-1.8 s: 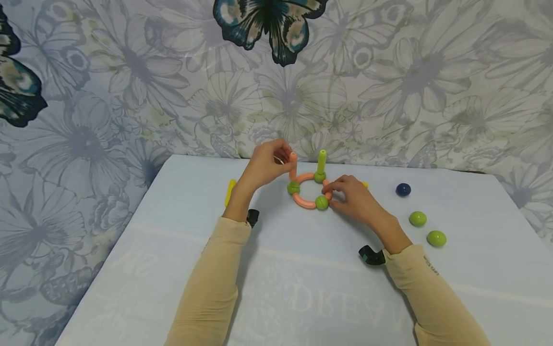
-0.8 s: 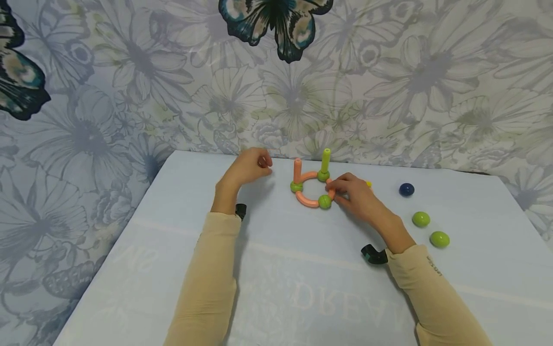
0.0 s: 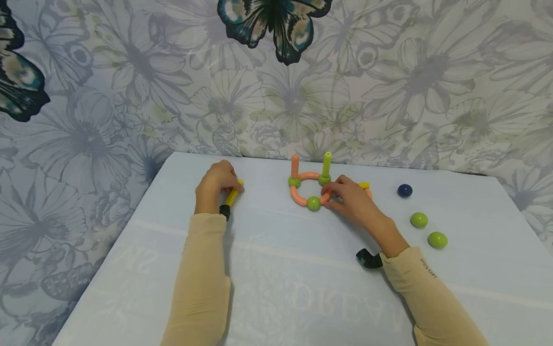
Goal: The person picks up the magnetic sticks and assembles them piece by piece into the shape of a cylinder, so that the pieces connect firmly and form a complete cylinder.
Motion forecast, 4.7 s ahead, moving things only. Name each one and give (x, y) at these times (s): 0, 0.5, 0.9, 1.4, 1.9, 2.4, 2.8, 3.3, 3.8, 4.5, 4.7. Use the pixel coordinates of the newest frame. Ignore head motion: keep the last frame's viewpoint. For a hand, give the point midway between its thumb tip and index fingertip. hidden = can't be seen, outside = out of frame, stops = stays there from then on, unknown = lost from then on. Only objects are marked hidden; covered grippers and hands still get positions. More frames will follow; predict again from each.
straight pink magnetic stick: (295, 166) (301, 160) (303, 159) (304, 154) (303, 154) (303, 154) (302, 154) (299, 159) (296, 161) (294, 165) (293, 166)
straight yellow magnetic stick: (234, 192) (256, 186) (284, 180) (304, 179) (307, 181) (308, 183) (310, 183) (311, 183) (313, 185) (315, 187) (317, 188)
left hand: (232, 186) (253, 179) (278, 172) (298, 174) (302, 183) (302, 188) (300, 187) (285, 178) (290, 180) stops
right hand: (317, 200) (314, 202) (311, 201) (311, 201) (311, 201) (311, 201) (313, 200) (314, 198) (318, 195) (380, 175) (394, 180)

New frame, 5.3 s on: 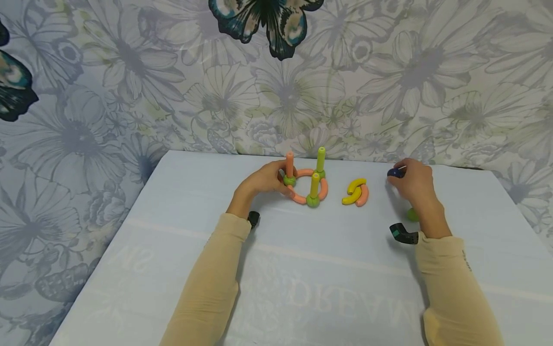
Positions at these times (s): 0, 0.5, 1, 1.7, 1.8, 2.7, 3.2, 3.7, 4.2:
straight pink magnetic stick: (289, 165) (292, 172) (292, 175) (293, 175) (293, 175) (298, 179) (303, 184) stops
straight yellow magnetic stick: (314, 185) (321, 189) (324, 192) (325, 192) (326, 191) (333, 177) (333, 172) (333, 172) (328, 170)
dark blue magnetic ball: (395, 174) (358, 159) (327, 175) (329, 173) (330, 173) (336, 159) (337, 155) (337, 155) (332, 153)
left hand: (288, 186) (286, 193) (287, 194) (288, 194) (289, 194) (288, 197) (288, 195) (290, 174) (290, 178)
right hand: (385, 172) (350, 159) (320, 175) (319, 203) (319, 202) (323, 189) (325, 185) (321, 186) (320, 185)

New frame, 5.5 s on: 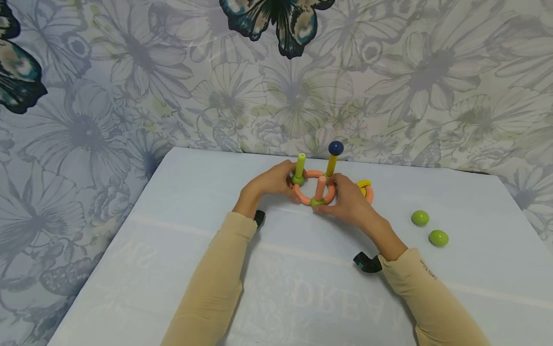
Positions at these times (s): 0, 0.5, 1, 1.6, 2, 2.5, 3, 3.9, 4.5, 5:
straight pink magnetic stick: (320, 187) (331, 184) stops
green magnetic ball: (420, 218) (420, 218) (420, 218) (420, 218) (421, 217) (411, 204) (375, 169) (337, 168) stops
right hand: (315, 195) (322, 194) (335, 191) (409, 207) (405, 214) (398, 203) (365, 167) (328, 168) (323, 184) (321, 192)

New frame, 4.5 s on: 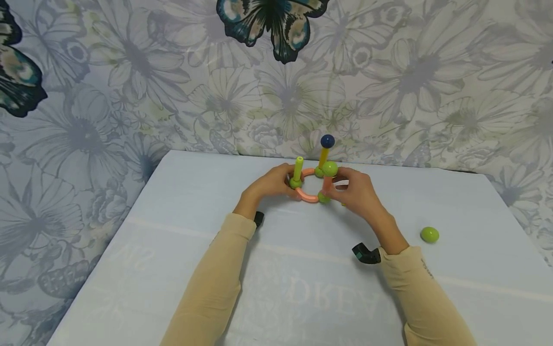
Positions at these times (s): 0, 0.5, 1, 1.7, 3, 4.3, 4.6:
straight pink magnetic stick: (327, 184) (327, 184) (332, 176) (334, 174) (332, 174) (333, 164) (333, 164)
straight yellow magnetic stick: (323, 157) (323, 156) (314, 154) (311, 153) (308, 154) (300, 157) (300, 158)
dark blue magnetic ball: (327, 141) (326, 140) (315, 136) (314, 138) (311, 138) (302, 140) (303, 140)
green magnetic ball: (330, 169) (330, 169) (337, 161) (340, 160) (338, 158) (339, 148) (340, 147)
right hand: (318, 184) (316, 191) (324, 184) (326, 185) (322, 184) (399, 200) (410, 217)

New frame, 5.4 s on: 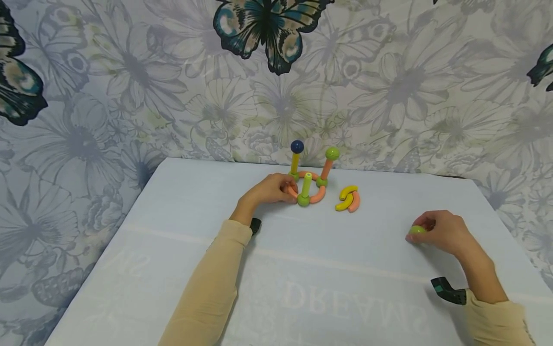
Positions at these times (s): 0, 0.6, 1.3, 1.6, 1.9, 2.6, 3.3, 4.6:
green magnetic ball: (417, 233) (378, 205) (315, 161) (312, 165) stops
curved pink magnetic stick: (355, 202) (355, 202) (355, 202) (355, 202) (355, 202) (355, 202) (354, 202) (360, 190)
right hand: (405, 233) (366, 204) (306, 161) (301, 165) (297, 168) (339, 153) (348, 189) (349, 185)

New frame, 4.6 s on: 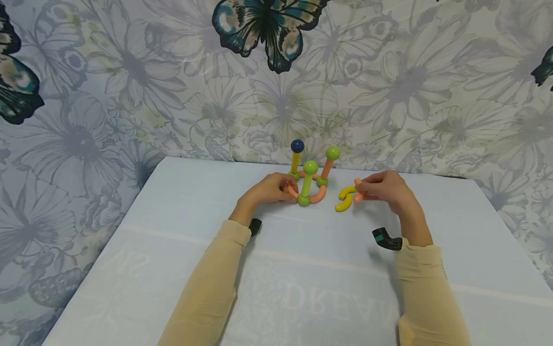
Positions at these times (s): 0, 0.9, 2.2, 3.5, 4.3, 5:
pink magnetic ring base with green balls and green stick: (307, 187) (307, 187) (307, 186) (301, 191) (298, 194) (295, 199)
straight pink magnetic stick: (327, 169) (327, 165) (327, 172) (317, 161) (303, 164) (293, 167)
straight yellow magnetic stick: (295, 162) (295, 163) (295, 162) (285, 174) (282, 185) (282, 194)
dark blue magnetic ball: (297, 146) (297, 145) (297, 146) (288, 157) (284, 168) (283, 177)
green magnetic ball: (333, 153) (333, 153) (335, 152) (323, 148) (309, 146) (296, 150)
curved pink magnetic stick: (361, 190) (330, 168) (329, 165) (329, 161) (322, 156) (313, 156)
left hand: (289, 195) (289, 196) (287, 188) (280, 187) (268, 192) (284, 177)
right hand: (350, 185) (323, 163) (294, 200) (298, 201) (302, 196) (299, 195)

